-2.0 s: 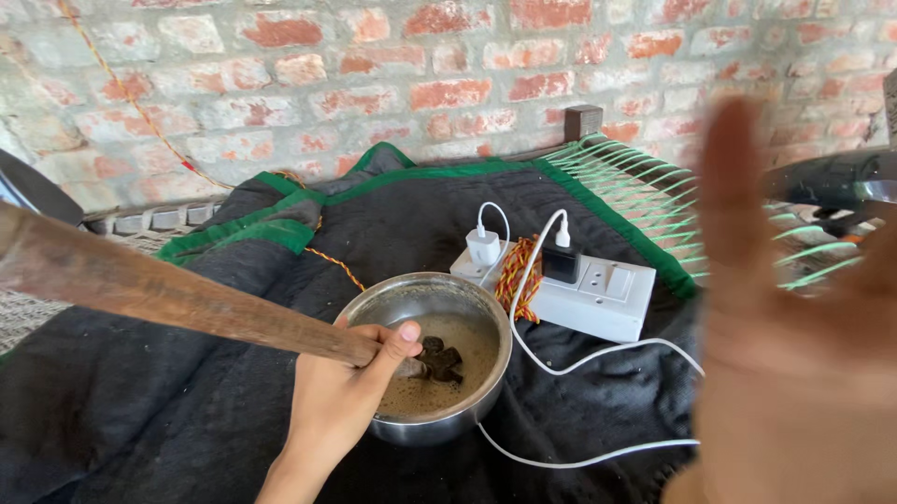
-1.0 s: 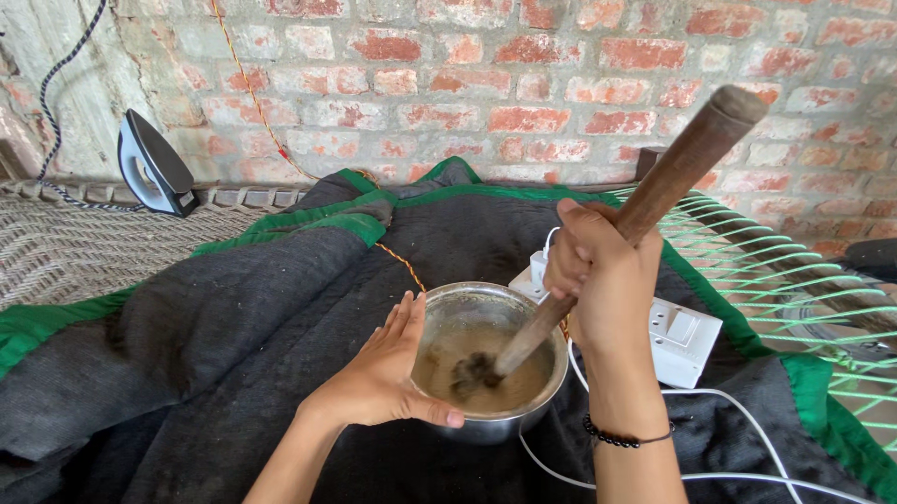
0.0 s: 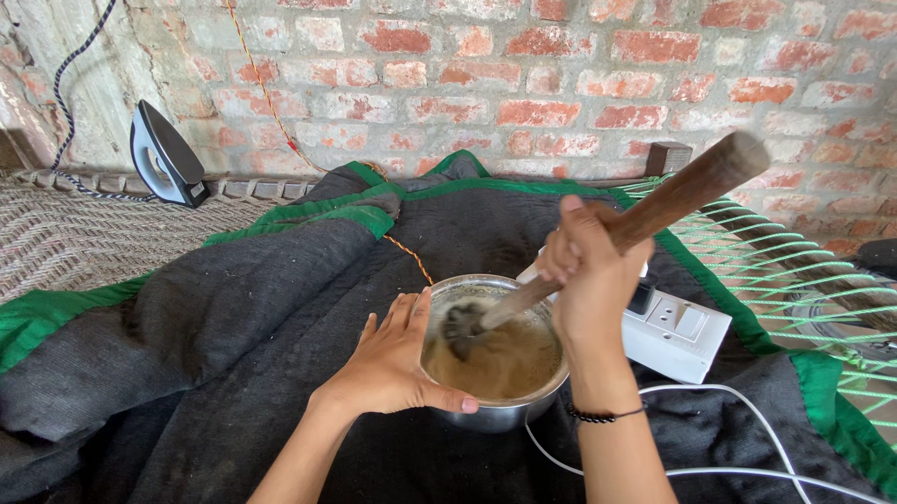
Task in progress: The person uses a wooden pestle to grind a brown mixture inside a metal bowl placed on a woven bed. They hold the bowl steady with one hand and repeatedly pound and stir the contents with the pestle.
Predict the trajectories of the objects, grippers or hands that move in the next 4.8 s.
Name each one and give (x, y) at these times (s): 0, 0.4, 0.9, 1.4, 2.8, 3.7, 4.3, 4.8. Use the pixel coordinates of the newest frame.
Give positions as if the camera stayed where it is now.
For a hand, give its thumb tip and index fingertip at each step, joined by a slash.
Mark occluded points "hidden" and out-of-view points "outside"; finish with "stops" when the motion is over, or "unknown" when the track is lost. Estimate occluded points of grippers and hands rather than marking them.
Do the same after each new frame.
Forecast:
long wooden pestle: (605, 241) (592, 246) (595, 246) (618, 241) (293, 321) (434, 292) (403, 305) (451, 295)
left hand: (472, 418)/(418, 291) (474, 419)/(416, 295) (472, 420)/(416, 297) (470, 420)/(417, 296) (256, 271)/(319, 183) (400, 324)/(424, 245) (386, 313)/(419, 243) (408, 335)/(448, 271)
right hand: (576, 201)/(592, 251) (558, 209)/(578, 256) (568, 202)/(590, 252) (586, 202)/(609, 249) (345, 317)/(336, 220) (506, 231)/(454, 180) (451, 235)/(428, 175) (492, 226)/(446, 180)

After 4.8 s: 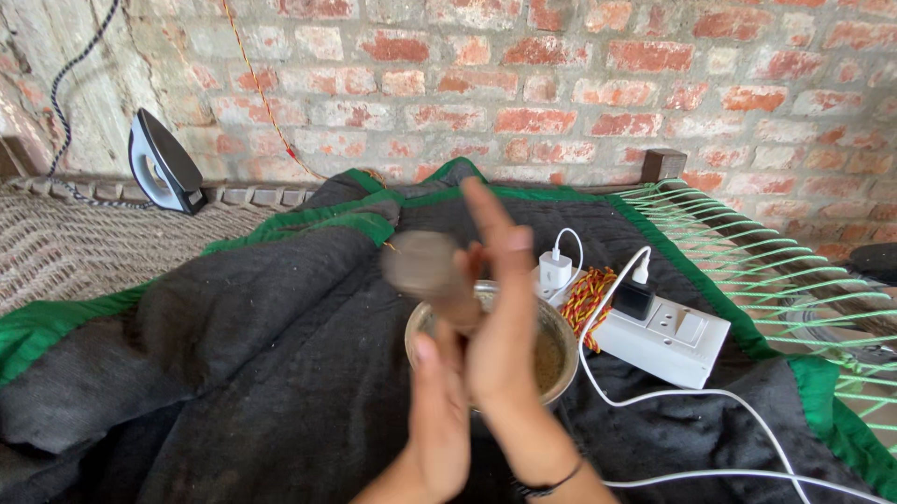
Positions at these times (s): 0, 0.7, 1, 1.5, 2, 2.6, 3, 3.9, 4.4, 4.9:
long wooden pestle: (455, 301) (341, 290) (426, 301) (376, 298) (297, 312) (316, 321) (323, 335) (461, 329) (345, 312) (297, 325)
left hand: (415, 341)/(451, 278) (310, 298)/(352, 228) (393, 314)/(423, 252) (367, 308)/(394, 247) (299, 302)/(350, 228) (314, 298)/(365, 232) (307, 300)/(375, 227) (412, 363)/(448, 300) (341, 302)/(393, 244) (269, 259)/(361, 195)
right hand: (497, 234)/(450, 189) (379, 311)/(366, 241) (461, 252)/(429, 205) (409, 274)/(381, 224) (372, 315)/(360, 238) (380, 313)/(350, 263) (343, 335)/(338, 282) (497, 231)/(453, 194) (373, 313)/(380, 239) (329, 342)/(328, 265)

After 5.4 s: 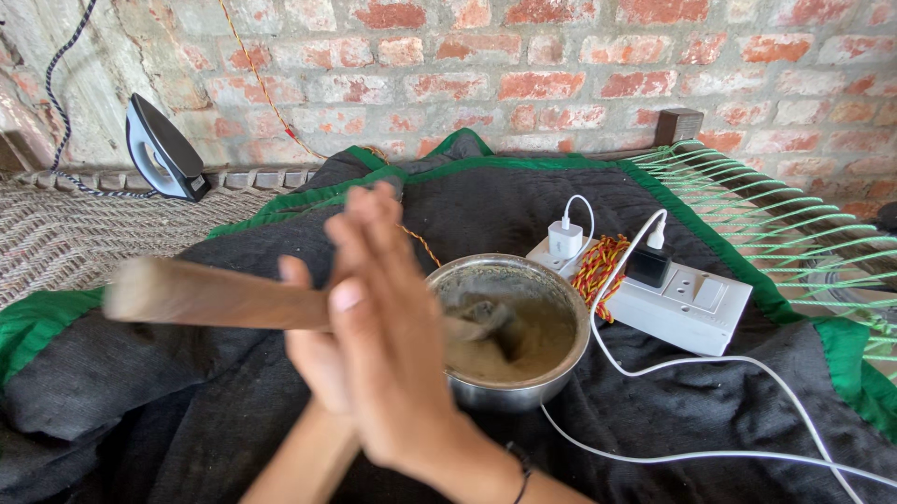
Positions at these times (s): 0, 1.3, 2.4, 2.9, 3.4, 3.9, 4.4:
long wooden pestle: (315, 308) (313, 318) (279, 310) (303, 306) (366, 275) (440, 285) (439, 299)
left hand: (291, 262)/(373, 203) (296, 275)/(379, 203) (263, 254)/(330, 185) (268, 268)/(343, 195) (349, 285)/(384, 225) (403, 307)/(443, 245) (396, 306)/(449, 256)
right hand: (366, 290)/(355, 224) (368, 296)/(345, 242) (340, 341)/(322, 265) (320, 317)/(338, 250) (399, 244)/(429, 169) (465, 205)/(489, 131) (465, 204)/(432, 158)

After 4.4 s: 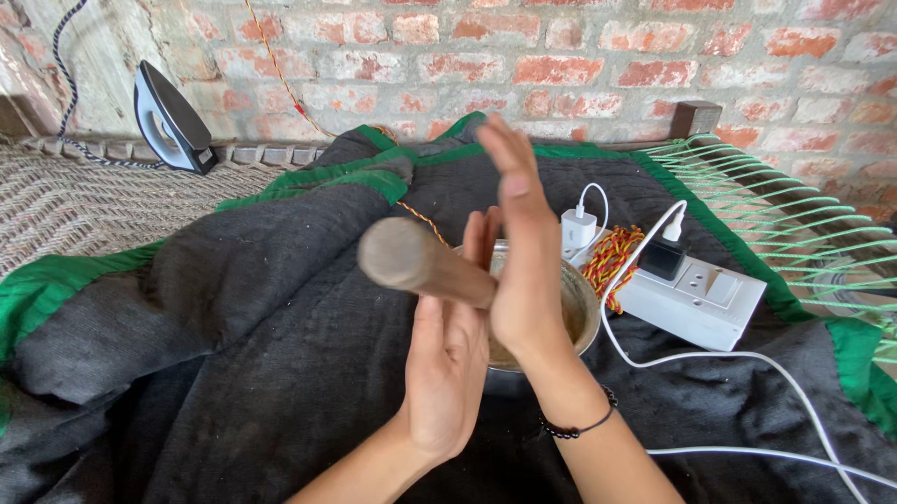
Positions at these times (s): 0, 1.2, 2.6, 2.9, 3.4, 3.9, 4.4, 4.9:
long wooden pestle: (460, 280) (466, 258) (327, 308) (466, 298) (445, 298) (406, 290) (335, 270) (339, 249)
left hand: (415, 285)/(468, 238) (404, 283)/(472, 242) (294, 224)/(375, 146) (411, 282)/(473, 223) (392, 302)/(443, 231) (357, 258)/(424, 200) (288, 220)/(373, 164) (290, 206)/(344, 163)
right hand: (498, 181)/(461, 133) (458, 161)/(412, 135) (352, 289)/(335, 221) (485, 173)/(430, 146) (468, 189)/(413, 157) (417, 205)/(385, 162) (362, 251)/(354, 187) (369, 262)/(376, 198)

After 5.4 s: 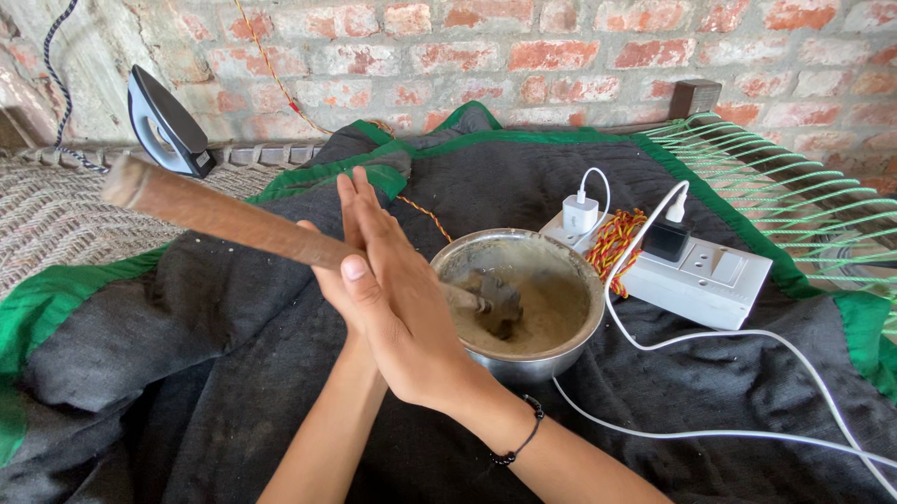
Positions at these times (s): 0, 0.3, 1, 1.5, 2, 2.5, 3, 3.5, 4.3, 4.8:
long wooden pestle: (320, 249) (326, 255) (345, 263) (328, 287) (310, 217) (354, 204) (306, 224) (270, 230) (384, 193) (372, 194)
round steel bowl: (516, 304) (516, 304) (506, 303) (450, 303) (430, 310) stops
left hand: (331, 225)/(354, 175) (323, 245)/(386, 205) (332, 232)/(397, 245) (293, 204)/(355, 239) (265, 198)/(361, 163) (328, 226)/(391, 173) (293, 223)/(353, 164) (235, 197)/(323, 141) (357, 225)/(420, 187) (340, 222)/(402, 180)
right hand: (370, 256)/(375, 190) (353, 256)/(377, 202) (354, 289)/(362, 226) (326, 306)/(329, 260) (352, 257)/(361, 194) (395, 239)/(394, 157) (351, 269)/(365, 175) (326, 298)/(338, 185) (373, 191)/(406, 124) (387, 220)/(401, 151)

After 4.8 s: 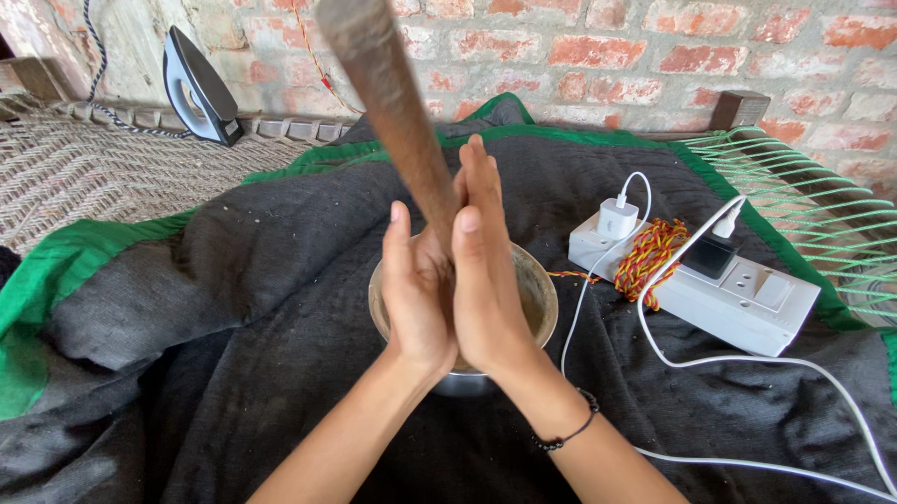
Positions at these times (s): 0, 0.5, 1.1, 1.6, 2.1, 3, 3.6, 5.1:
long wooden pestle: (432, 193) (462, 186) (411, 199) (418, 196) (444, 181) (360, 230) (436, 212) (402, 225)
left hand: (394, 220)/(457, 180) (405, 226)/(472, 190) (391, 233)/(431, 189) (412, 250)/(452, 193) (401, 230)/(453, 193) (342, 215)/(409, 161) (413, 237)/(461, 179) (377, 223)/(426, 168)
right hand: (458, 224)/(466, 150) (481, 208)/(471, 144) (441, 247)/(458, 167) (462, 258)/(474, 172) (470, 235)/(489, 156) (423, 293)/(442, 191) (492, 243)/(482, 159) (438, 249)/(444, 154)

